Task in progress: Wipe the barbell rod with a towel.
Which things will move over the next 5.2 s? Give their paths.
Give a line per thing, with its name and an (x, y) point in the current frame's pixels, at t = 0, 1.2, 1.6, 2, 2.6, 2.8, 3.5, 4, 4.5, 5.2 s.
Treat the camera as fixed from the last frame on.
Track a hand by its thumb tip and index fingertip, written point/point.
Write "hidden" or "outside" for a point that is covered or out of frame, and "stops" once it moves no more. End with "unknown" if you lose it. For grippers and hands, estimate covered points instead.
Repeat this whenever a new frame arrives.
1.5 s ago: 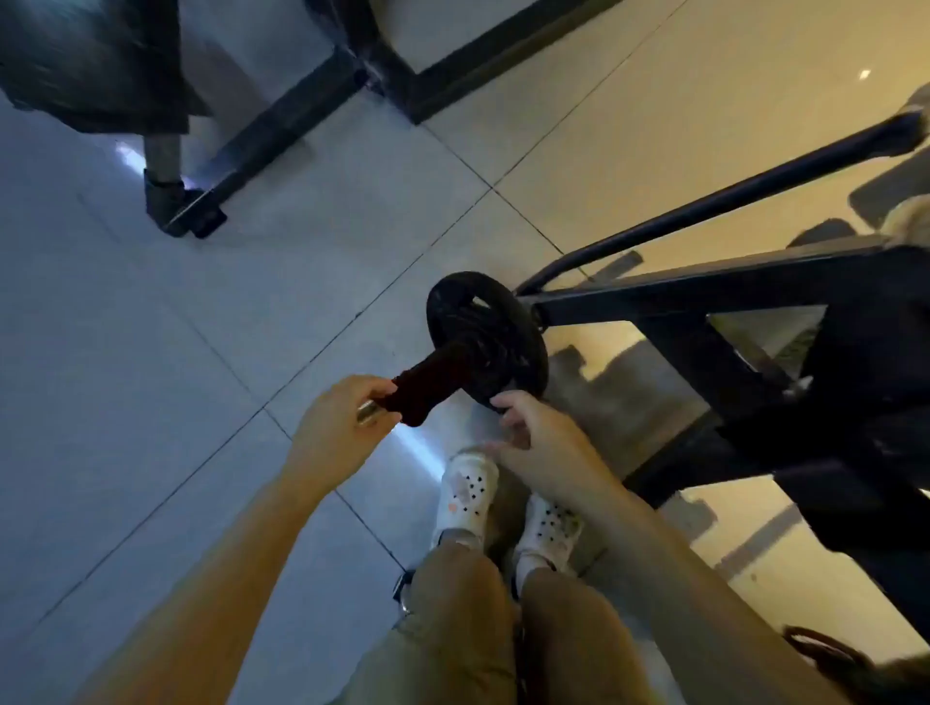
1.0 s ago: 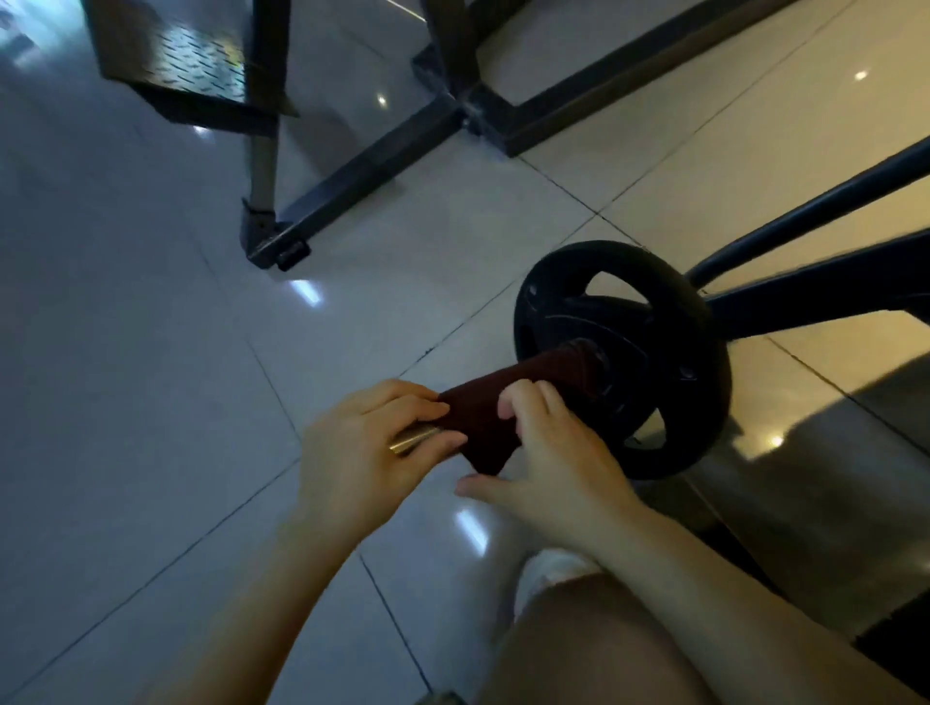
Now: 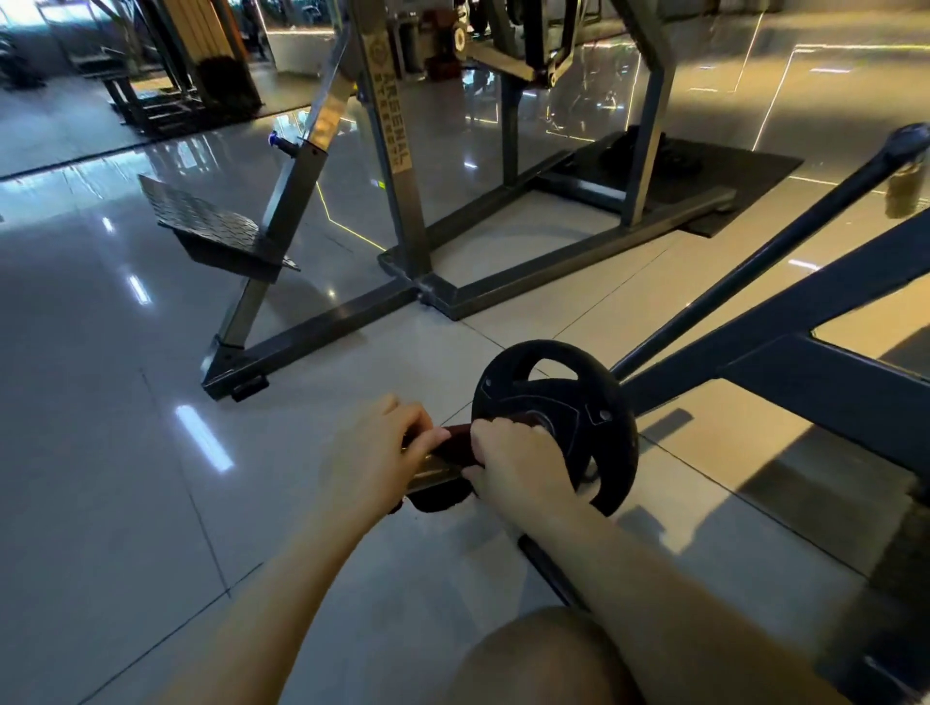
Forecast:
dark maroon towel: (455, 458) (545, 499) (858, 612) outside outside outside outside outside outside outside
left hand: (442, 420)/(427, 431) (448, 438)/(457, 439) (760, 435)/(792, 419) outside outside outside outside outside outside outside
right hand: (460, 455)/(470, 443) (631, 470)/(627, 473) outside outside outside unknown

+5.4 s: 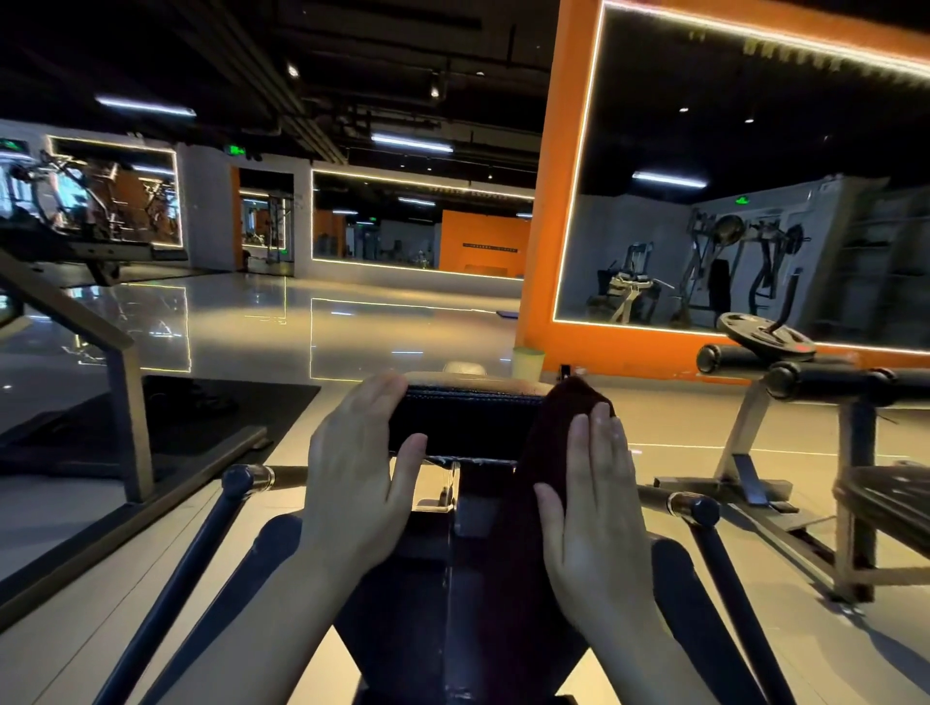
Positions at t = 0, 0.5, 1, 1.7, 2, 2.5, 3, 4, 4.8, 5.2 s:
dark maroon towel: (538, 523) (541, 491) (564, 545) (554, 521) (541, 518) (483, 474) (514, 498) (527, 487) (522, 486) (517, 492)
left hand: (416, 428)/(402, 374) (409, 422)/(398, 371) (415, 438)/(398, 376) (389, 425)/(394, 374) (397, 451)/(383, 375) (374, 463)/(324, 391) (374, 458)/(299, 386) (378, 462)/(293, 387) (371, 461)/(328, 388) (350, 500)/(339, 446)
right hand: (542, 479)/(581, 409) (470, 427)/(518, 376) (557, 468)/(602, 393) (516, 462)/(516, 386) (507, 473)/(523, 392) (395, 451)/(379, 384) (442, 466)/(420, 399) (455, 464)/(409, 409) (459, 456)/(415, 404) (473, 456)/(447, 393)

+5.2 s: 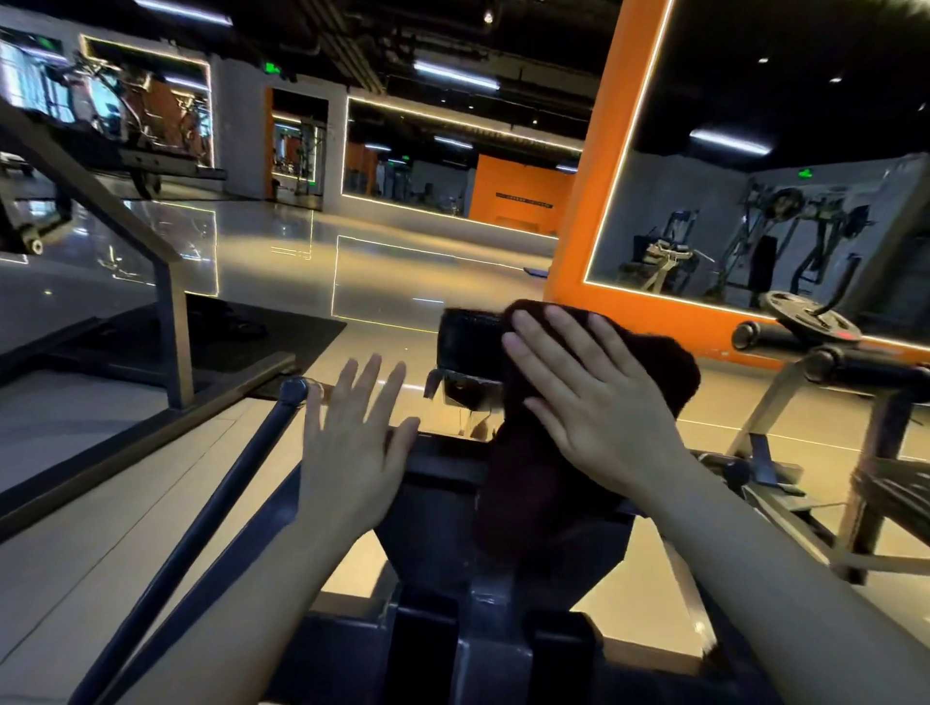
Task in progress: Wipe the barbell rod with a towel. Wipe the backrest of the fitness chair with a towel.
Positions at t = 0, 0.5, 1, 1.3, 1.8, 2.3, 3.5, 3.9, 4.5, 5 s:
dark maroon towel: (574, 424) (574, 451) (614, 446) (609, 503) outside hidden hidden hidden hidden outside
left hand: (410, 415)/(400, 365) (381, 446)/(373, 398) (383, 445)/(375, 403) (382, 447)/(374, 403) (532, 701)/(539, 583) unknown
right hand: (532, 387)/(516, 323) (517, 378)/(531, 308) (573, 376)/(593, 316) (636, 437)/(640, 378) (689, 564)/(656, 518) unknown

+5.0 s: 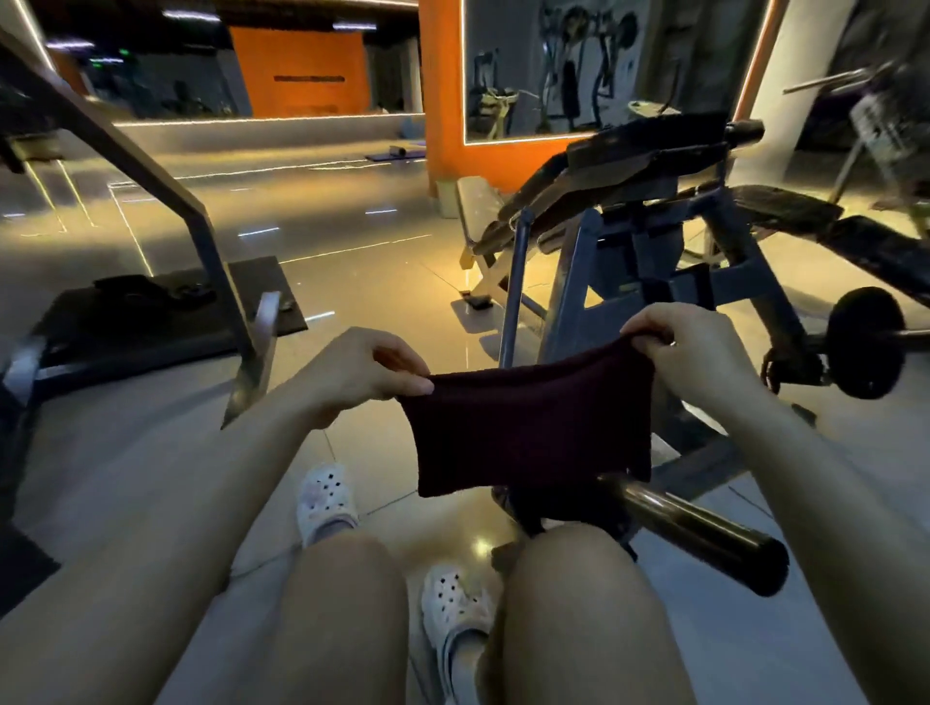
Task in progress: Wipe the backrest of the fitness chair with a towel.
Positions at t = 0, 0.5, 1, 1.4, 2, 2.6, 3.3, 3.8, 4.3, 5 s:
dark maroon towel: (532, 422) (518, 325) (497, 252) (495, 220) (510, 185) (621, 168) (619, 173) (597, 168) (602, 159) (609, 157)
left hand: (430, 385)/(431, 374) (437, 276)/(440, 279) (446, 202)/(446, 203) (458, 192)/(460, 192) (479, 179)/(479, 178) (508, 174)/(522, 169) (526, 185)/(539, 170) (555, 191)/(562, 166) (562, 205)/(573, 179) (563, 204)/(572, 178)
right hand: (641, 332)/(618, 329) (645, 257)/(642, 255) (601, 198)/(600, 190) (556, 185)/(588, 149) (560, 151)/(579, 112) (613, 147)/(635, 115) (623, 162)/(631, 127) (593, 175)/(592, 145) (592, 164)/(595, 134) (610, 144)/(619, 111)

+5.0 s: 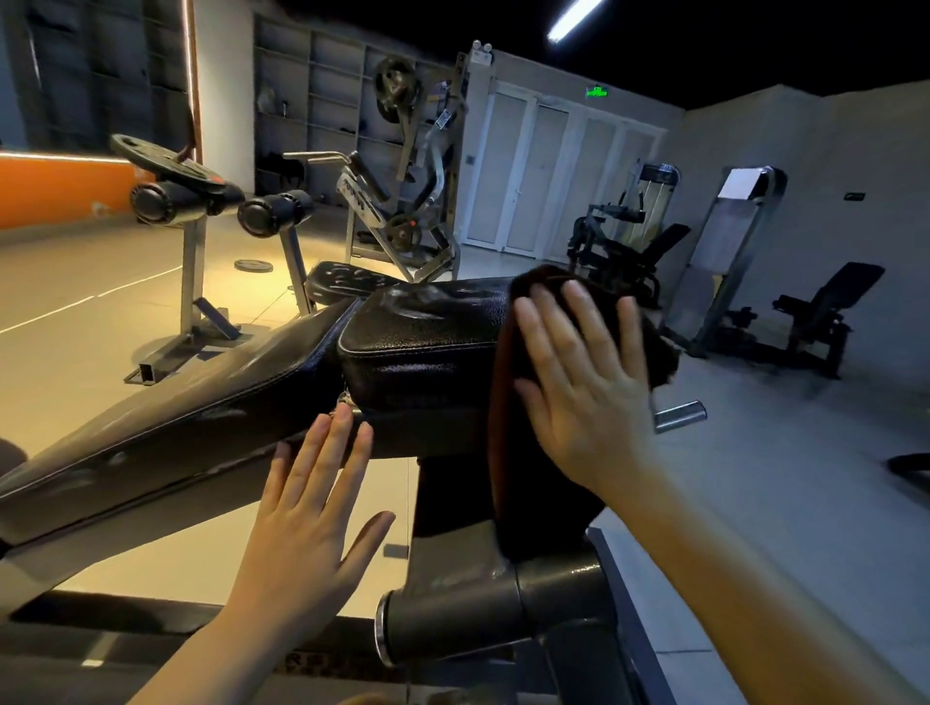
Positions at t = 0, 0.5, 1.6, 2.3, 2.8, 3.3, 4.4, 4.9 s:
dark maroon towel: (559, 407) (607, 413) (542, 418) (501, 441) (494, 399) (392, 399) (478, 414) (398, 413)
left hand: (395, 503)/(368, 419) (391, 506)/(366, 420) (392, 502)/(367, 421) (351, 455)/(300, 378) (334, 476)/(289, 402) (331, 476)/(294, 402) (318, 464)/(299, 401) (319, 471)/(296, 403)
right hand: (520, 364)/(529, 292) (570, 374)/(576, 305) (489, 416)/(461, 354) (458, 449)/(427, 389) (454, 392)/(430, 323) (322, 353)/(328, 301) (455, 340)/(467, 277) (332, 361)/(321, 299)

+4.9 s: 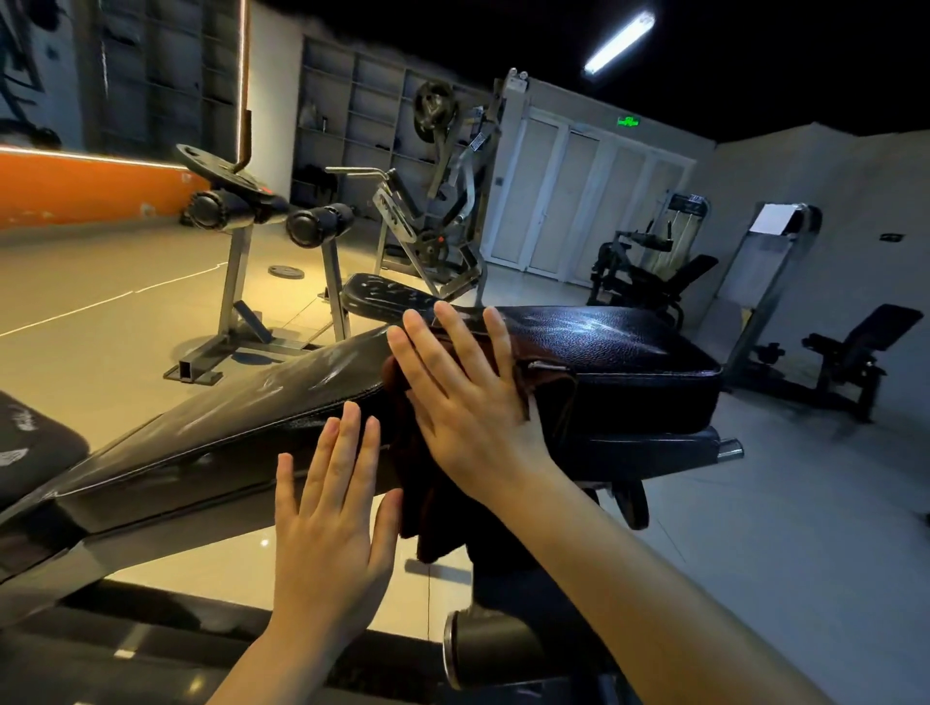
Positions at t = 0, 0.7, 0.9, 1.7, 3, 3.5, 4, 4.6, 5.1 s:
dark maroon towel: (472, 436) (465, 435) (520, 450) (554, 417) (528, 412) (627, 447) (542, 403) (612, 456) (463, 426)
left hand: (393, 488)/(374, 419) (404, 483)/(373, 420) (421, 469)/(383, 413) (467, 410)/(447, 339) (414, 391)/(420, 323) (460, 365)/(463, 316) (410, 321)/(439, 273) (407, 324)/(436, 295) (416, 346)/(437, 308)
right hand: (413, 381)/(407, 321) (406, 393)/(399, 338) (479, 406)/(467, 343) (487, 407)/(491, 353) (445, 376)/(445, 344) (646, 329)/(655, 324) (459, 333)/(470, 312) (623, 333)/(638, 321) (457, 352)/(498, 328)

